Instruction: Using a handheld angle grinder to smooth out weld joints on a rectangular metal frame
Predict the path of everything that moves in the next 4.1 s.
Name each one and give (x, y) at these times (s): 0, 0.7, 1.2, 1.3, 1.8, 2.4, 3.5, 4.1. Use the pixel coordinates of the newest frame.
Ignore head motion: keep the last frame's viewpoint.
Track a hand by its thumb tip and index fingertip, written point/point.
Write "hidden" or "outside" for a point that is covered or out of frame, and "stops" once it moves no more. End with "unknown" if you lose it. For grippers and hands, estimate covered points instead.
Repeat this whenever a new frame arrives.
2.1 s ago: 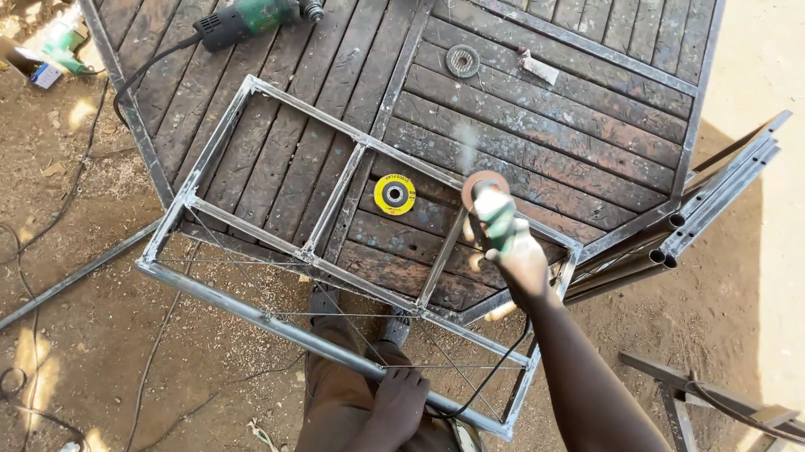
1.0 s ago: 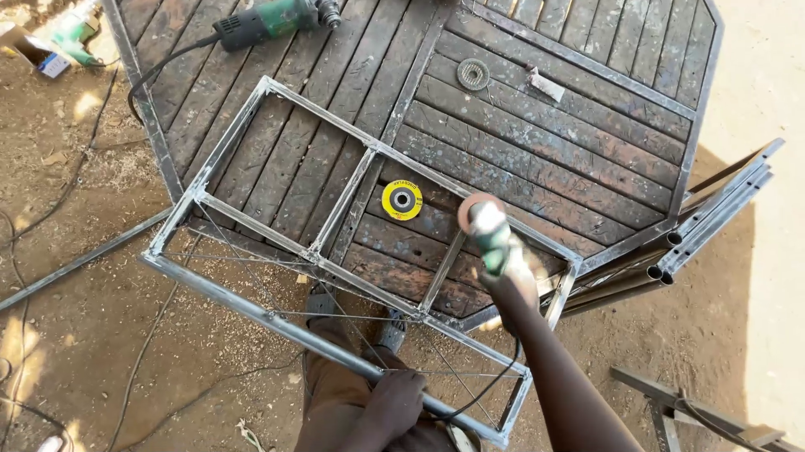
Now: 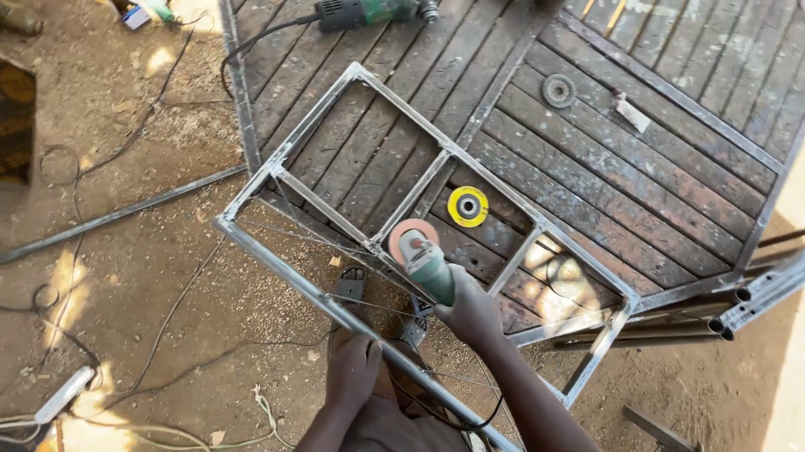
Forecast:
teal angle grinder with reddish disc: (436, 279) (407, 250) (407, 255) (407, 256) (398, 296) (388, 289) (378, 295) (375, 295)
left hand: (378, 339)/(374, 354) (354, 306)/(354, 328) (430, 254)/(426, 276) (429, 255)/(424, 278) (407, 292)/(415, 311) (398, 290)/(396, 310) (390, 297)/(384, 305) (387, 297)/(384, 310)
right hand: (438, 310)/(445, 275) (401, 280)/(418, 249) (422, 280)/(423, 247) (419, 284)/(422, 258) (398, 313)/(410, 310) (384, 306)/(397, 308) (380, 312)/(392, 316) (379, 311)/(391, 312)

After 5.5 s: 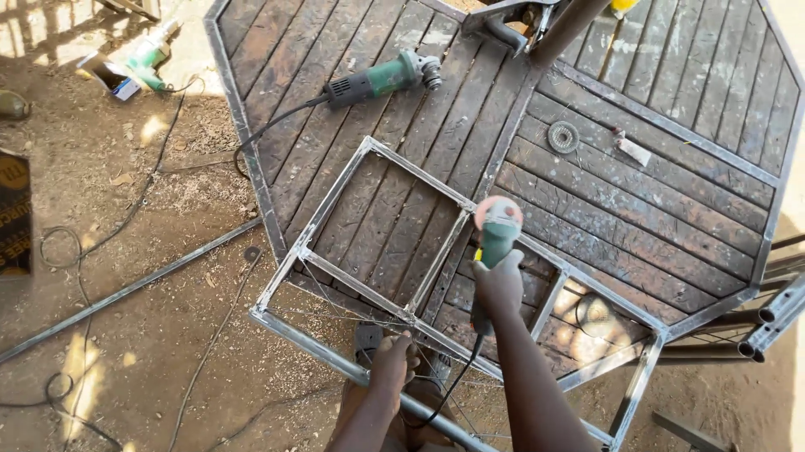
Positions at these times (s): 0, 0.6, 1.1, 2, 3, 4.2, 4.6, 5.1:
teal angle grinder with reddish disc: (494, 254) (595, 322) (699, 415) outside outside (616, 429) (618, 433) outside
rectangular welded metal frame: (463, 305) (458, 311) (462, 318) (539, 322) (595, 369) (619, 370) (612, 364) (611, 362)
left hand: (407, 336)/(411, 346) (417, 339)/(416, 348) (478, 373)/(473, 383) outside/(562, 420) outside/(696, 410) outside outside outside
right hand: (472, 262)/(501, 263) (574, 325)/(596, 326) (685, 401)/(689, 401) outside outside (608, 424)/(612, 422) (610, 426)/(613, 427) (660, 451)/(664, 445)

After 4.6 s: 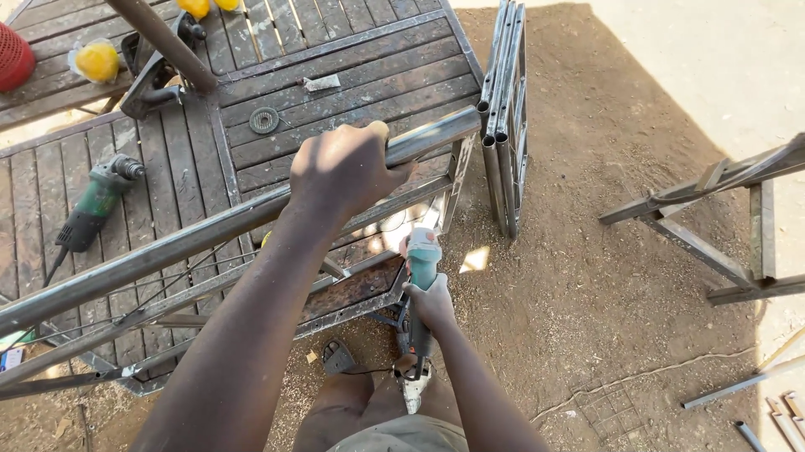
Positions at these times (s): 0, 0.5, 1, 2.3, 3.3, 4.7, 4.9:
teal angle grinder with reddish disc: (423, 284) (421, 271) (427, 277) (452, 292) (411, 287) (377, 298) (378, 306)
rectangular welded metal frame: (277, 259) (262, 260) (260, 259) (254, 253) (261, 253) (229, 271) (233, 267)
left hand: (403, 176)/(377, 161) (405, 177)/(379, 161) (405, 173)/(379, 159) (402, 164)/(372, 144) (408, 162)/(373, 144) (402, 166)/(380, 148) (415, 159)/(376, 145)
right hand: (402, 286)/(426, 281) (401, 277)/(426, 267) (404, 283)/(432, 273) (435, 307)/(459, 289) (401, 305)/(418, 285) (362, 315)/(382, 293) (370, 325)/(383, 308)

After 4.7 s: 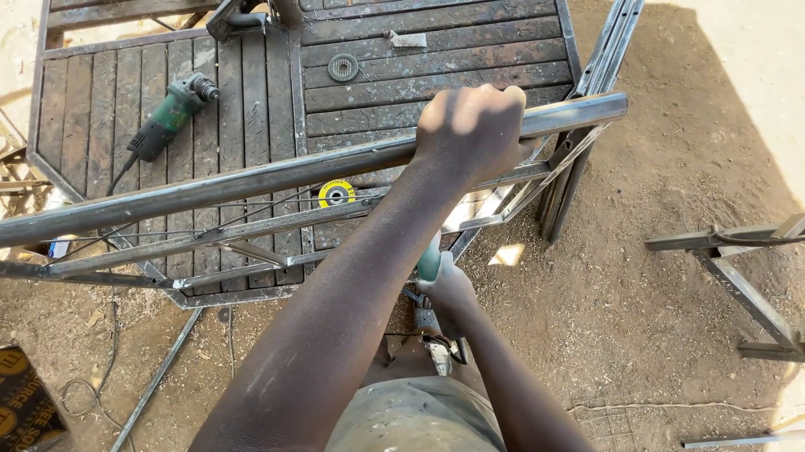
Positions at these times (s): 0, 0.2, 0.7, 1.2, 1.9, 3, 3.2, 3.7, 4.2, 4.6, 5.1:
teal angle grinder with reddish disc: (431, 271) (432, 279) (431, 300) (381, 288) (353, 283) (368, 287) (355, 281) (348, 291) (431, 304) (505, 302) (545, 255)
rectangular welded metal frame: (321, 213) (322, 210) (324, 198) (311, 212) (287, 221) (276, 210) (272, 212) (262, 226) (266, 246) (287, 248) (296, 256)
left hand: (519, 143)/(503, 120) (529, 139)/(496, 116) (521, 122)/(485, 96) (465, 157)/(443, 132) (480, 154)/(452, 129) (476, 148)/(445, 122) (476, 147)/(446, 120) (474, 147)/(442, 120) (478, 133)/(448, 143) (483, 156)/(455, 162) (486, 153)/(465, 159)
right hand: (414, 285)/(436, 268) (421, 296)/(436, 283) (424, 318)/(432, 300) (370, 302)/(389, 280) (335, 289)/(356, 289) (358, 284)/(363, 283) (336, 282)/(358, 269) (324, 296)/(346, 279) (409, 298)/(427, 293) (485, 292)/(497, 292) (527, 251)/(531, 244)

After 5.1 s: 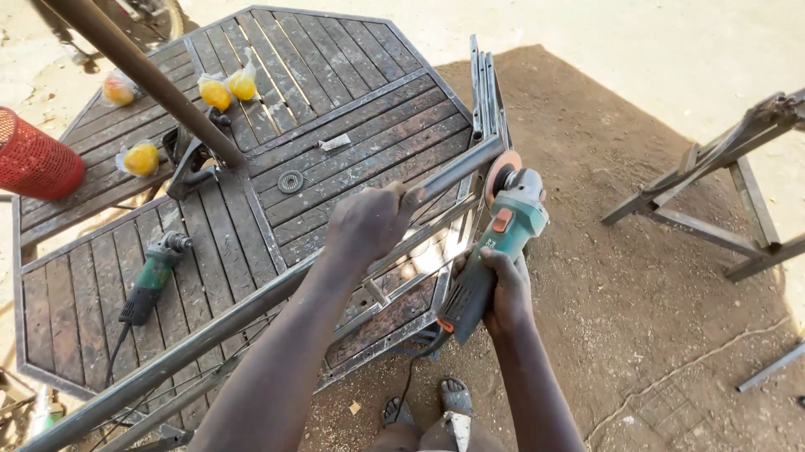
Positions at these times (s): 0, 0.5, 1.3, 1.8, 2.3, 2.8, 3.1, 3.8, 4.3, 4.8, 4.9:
teal angle grinder with reddish disc: (497, 249) (520, 246) (552, 244) (511, 268) (511, 264) (471, 289) (491, 277) (500, 273) (508, 268) (458, 302) (452, 303)
rectangular welded metal frame: (308, 326) (332, 309) (320, 317) (310, 320) (290, 334) (283, 332) (280, 329) (275, 335) (274, 336) (268, 342) (266, 339)
left hand: (418, 193)/(407, 205) (416, 184)/(406, 204) (420, 186)/(406, 199) (423, 189)/(402, 206) (422, 190)/(410, 210) (418, 180)/(405, 200) (415, 178)/(400, 190) (418, 185)/(407, 198) (419, 184)/(405, 198) (407, 172)/(402, 194) (405, 172)/(404, 194)
right hand: (482, 251)/(484, 246) (507, 254)/(508, 246) (537, 237)/(541, 240) (493, 272)/(506, 268) (493, 263)/(509, 262) (450, 292)/(464, 278) (469, 278)/(486, 269) (474, 273)/(498, 266) (480, 264)/(505, 259) (434, 313)/(456, 294) (426, 316)/(450, 296)

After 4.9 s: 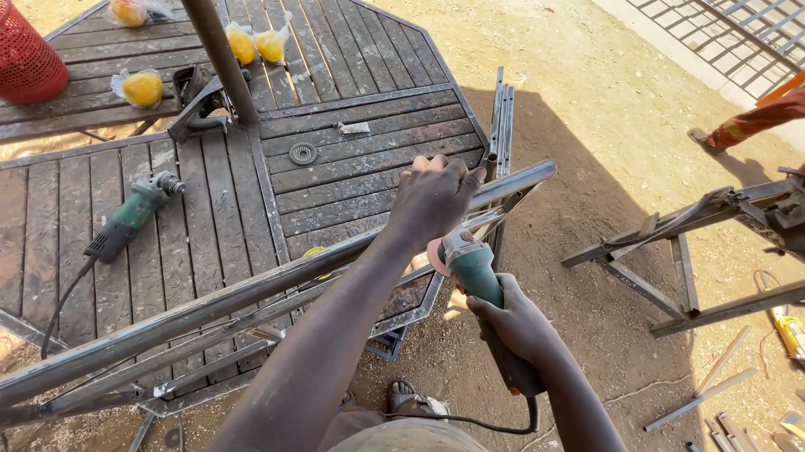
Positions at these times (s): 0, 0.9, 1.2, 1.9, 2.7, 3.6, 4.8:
teal angle grinder with reddish disc: (484, 296) (454, 330) (446, 337) (412, 341) (381, 349) (336, 379) (221, 446)
rectangular welded metal frame: (304, 296) (301, 304) (301, 305) (297, 306) (292, 307) (296, 313) (250, 343)
left hand: (484, 168)/(463, 188) (485, 181)/(469, 193) (486, 190)/(471, 192) (301, 248)/(290, 240) (243, 263)/(231, 273) (139, 286)/(137, 291) (109, 324)/(97, 293)
right hand: (463, 302)/(479, 290) (433, 334)/(446, 311) (424, 346)/(441, 333) (397, 355)/(411, 337) (364, 367)/(382, 341) (319, 397)/(340, 367) outside/(228, 425)

